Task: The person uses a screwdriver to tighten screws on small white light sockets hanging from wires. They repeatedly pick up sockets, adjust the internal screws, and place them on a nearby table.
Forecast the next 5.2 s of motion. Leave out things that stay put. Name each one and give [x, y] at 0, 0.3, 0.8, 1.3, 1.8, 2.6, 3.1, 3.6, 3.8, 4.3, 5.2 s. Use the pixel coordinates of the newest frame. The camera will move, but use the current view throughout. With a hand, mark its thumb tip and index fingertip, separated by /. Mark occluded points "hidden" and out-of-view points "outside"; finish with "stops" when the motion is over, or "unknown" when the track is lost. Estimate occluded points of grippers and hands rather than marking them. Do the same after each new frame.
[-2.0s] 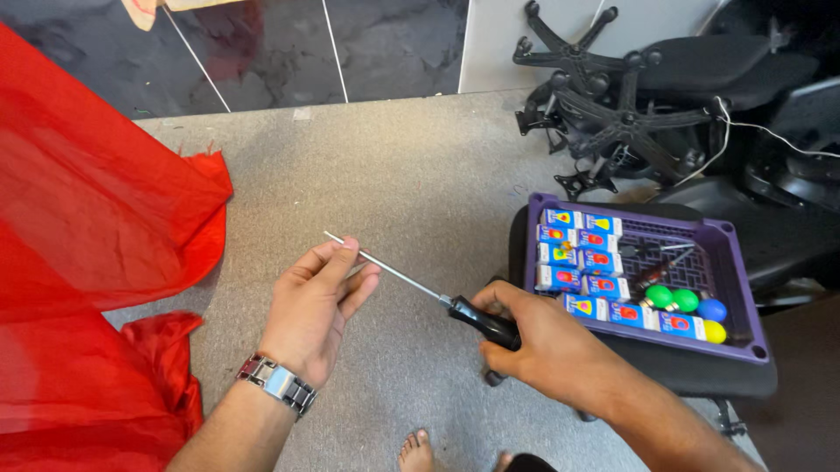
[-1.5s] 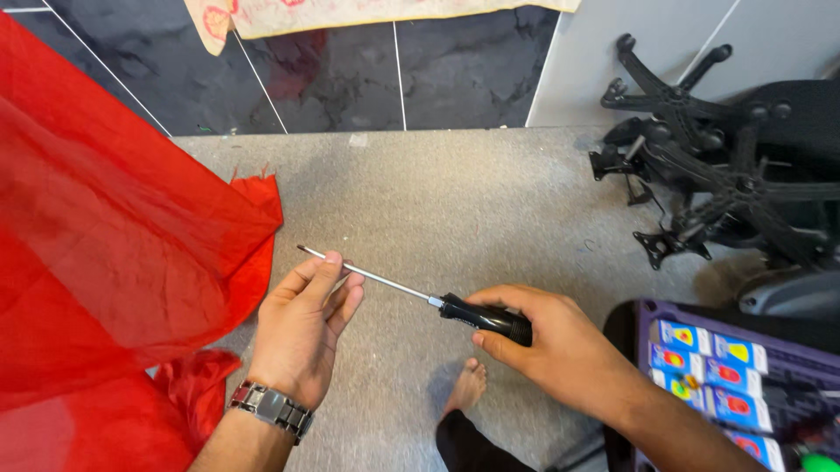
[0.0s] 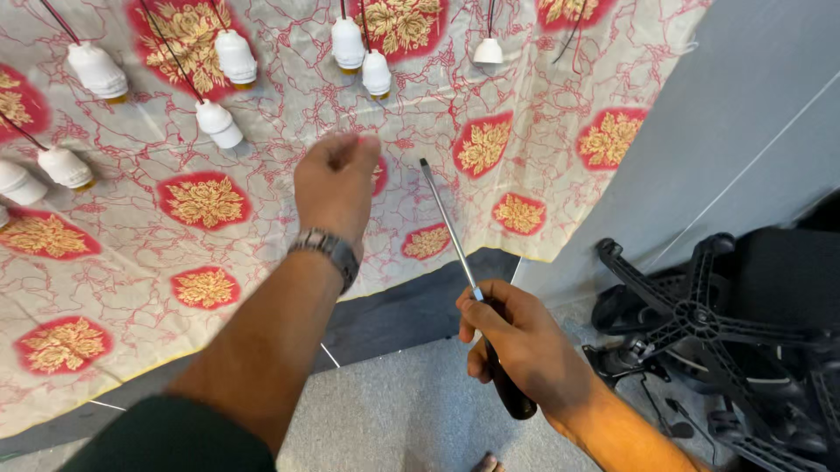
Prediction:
black-handled screwdriver: [478, 294] [465, 231] [444, 145] [433, 61] [419, 38] [409, 107] [404, 120] [398, 119] [396, 114] [388, 110] [385, 115]
white light socket with brass insert: [377, 75] [375, 81] [394, 71] [371, 21] [354, 17] [303, 12] [322, 18] [314, 16] [319, 17] [321, 27] [320, 30]
left hand: [373, 141]/[361, 141] [396, 85]/[357, 92] [377, 59]/[408, 79] [348, 12]/[390, 28] [338, 13]/[382, 24] outside outside outside outside outside outside/[336, 0]
right hand: [469, 302]/[464, 318] [451, 233]/[450, 258] [431, 146]/[418, 150] [397, 54]/[403, 64] [379, 36]/[385, 49] [409, 81]/[376, 100] [401, 94]/[374, 126] [387, 110]/[364, 145] [390, 101]/[362, 124] [382, 92]/[359, 111] [356, 116]/[376, 119]

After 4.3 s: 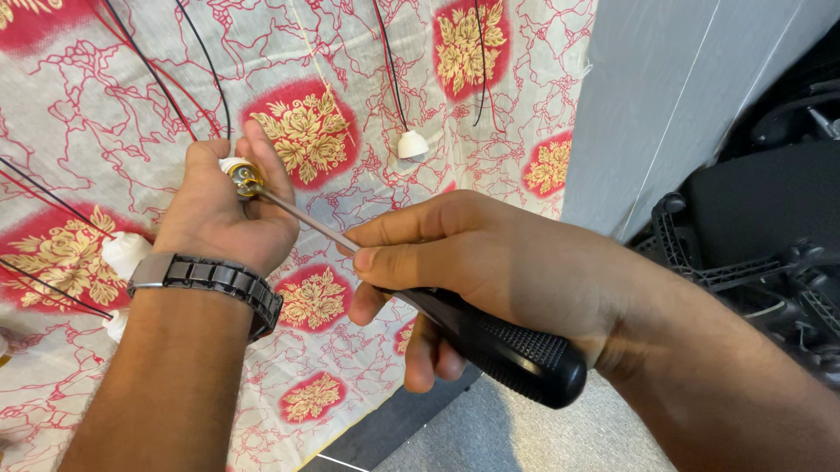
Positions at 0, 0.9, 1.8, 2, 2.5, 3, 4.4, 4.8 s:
black-handled screwdriver: [373, 261] [365, 259] [353, 259] [360, 257] [378, 250] [384, 243] [372, 255] [375, 254]
white light socket with brass insert: [241, 177] [241, 178] [224, 173] [228, 176] [235, 178] [237, 182] stops
left hand: [225, 128]/[248, 131] [222, 129]/[243, 139] [202, 128]/[222, 132] [207, 129]/[226, 132] [213, 133]/[230, 139] [214, 135]/[234, 143] [216, 141]/[236, 151] [217, 143]/[238, 149]
right hand: [366, 257]/[335, 268] [341, 283]/[352, 259] [349, 281]/[316, 257] [356, 288]/[342, 240] [359, 285]/[339, 247] [372, 288]/[360, 257] [377, 283]/[395, 284] [375, 286]/[390, 281]

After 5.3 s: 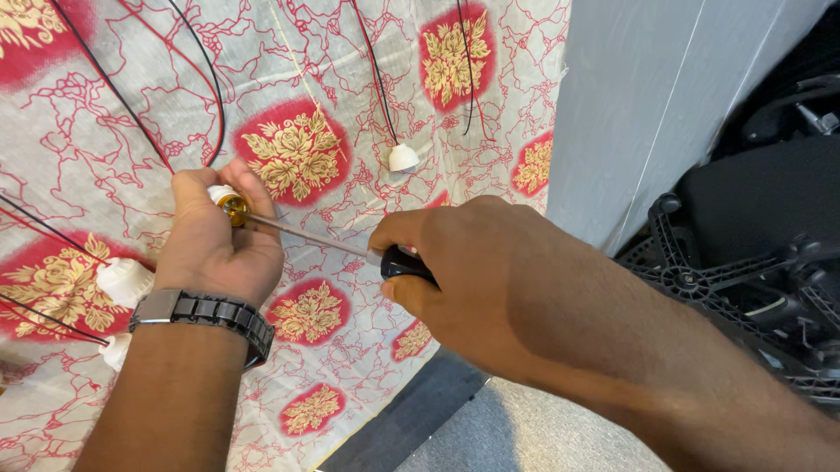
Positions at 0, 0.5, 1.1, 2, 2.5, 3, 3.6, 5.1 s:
white light socket with brass insert: [228, 205] [230, 201] [227, 206] [230, 209] [231, 215] [238, 218] [232, 218] [218, 218]
left hand: [206, 161]/[226, 168] [206, 153]/[227, 165] [201, 163]/[220, 174] [208, 167]/[223, 176] [207, 173]/[222, 184] [217, 175]/[233, 186] [220, 171]/[226, 186] [197, 173]/[207, 190]
right hand: [393, 284]/[407, 279] [414, 285]/[448, 286] [403, 274]/[424, 260] [406, 258]/[416, 228] [370, 267]/[415, 249] [430, 291]/[462, 287] [415, 279]/[432, 273] [400, 273]/[411, 248]

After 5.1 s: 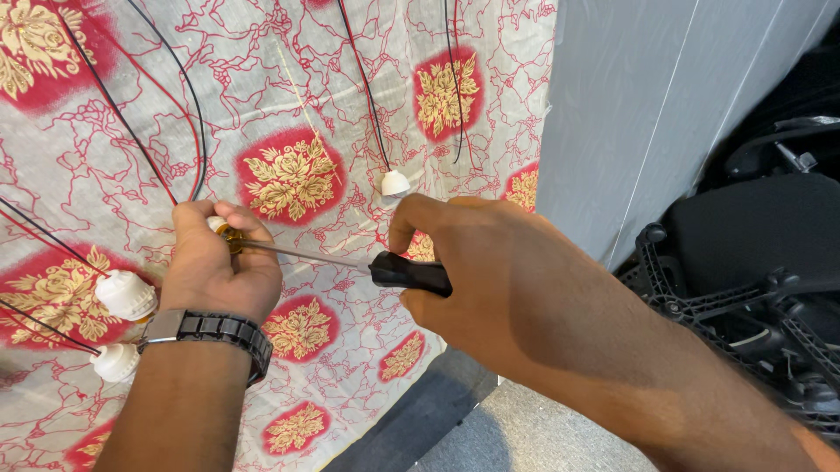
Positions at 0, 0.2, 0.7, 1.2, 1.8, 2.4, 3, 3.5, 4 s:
left hand: [208, 190]/[216, 207] [199, 188]/[208, 204] [197, 190]/[208, 205] [199, 191]/[209, 208] [208, 188]/[215, 204] [205, 183]/[214, 200] [201, 181]/[211, 197] [199, 176]/[208, 195] [195, 178]/[211, 195]
right hand: [397, 293]/[408, 270] [413, 297]/[451, 305] [415, 292]/[453, 305] [391, 303]/[413, 287] [388, 297]/[429, 293] [382, 299]/[397, 274] [383, 294]/[408, 271] [377, 286]/[434, 319] [393, 300]/[411, 280]

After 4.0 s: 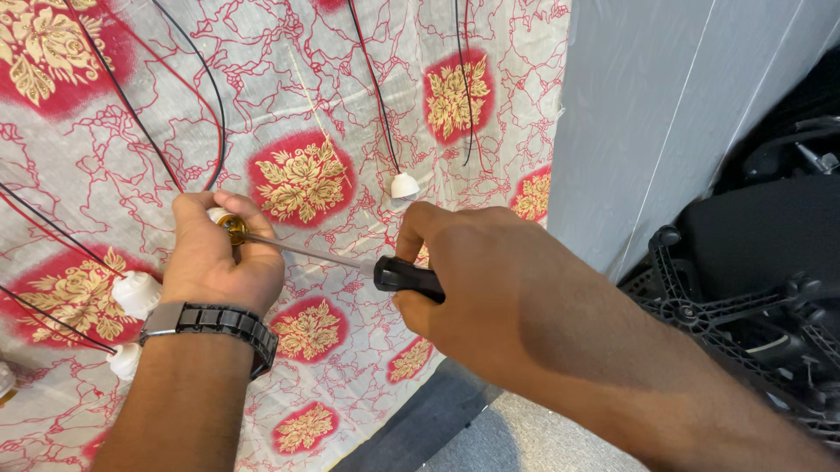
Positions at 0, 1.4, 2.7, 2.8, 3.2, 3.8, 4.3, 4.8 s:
black-handled screwdriver: [370, 270] [372, 270] [365, 265] [365, 267] [366, 267] [347, 279] stops
right hand: [395, 299]/[414, 279] [423, 299]/[460, 315] [373, 288]/[405, 290] [389, 295]/[424, 303] [371, 286]/[400, 288] [396, 331]/[444, 335] [384, 320]/[420, 325] [381, 331]/[419, 336]

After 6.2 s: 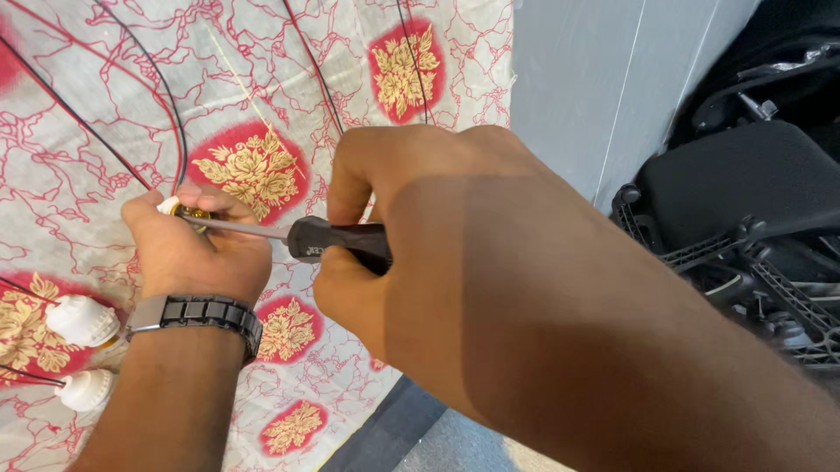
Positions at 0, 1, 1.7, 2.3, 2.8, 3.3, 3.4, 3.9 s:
black-handled screwdriver: [286, 235] [355, 258] [365, 266] [352, 250] [350, 250] [353, 246] stops
white light socket with brass insert: [185, 214] [195, 235] stops
left hand: [151, 186]/[176, 198] [170, 205]/[177, 207] [170, 212]/[178, 215] [164, 209]/[181, 209] stops
right hand: [336, 276]/[366, 245] [415, 273]/[406, 252] [413, 278]/[378, 270] [424, 255]/[390, 253] [424, 260]/[391, 252] [424, 286]/[388, 249] [418, 281]/[386, 240] [424, 283]/[387, 248]

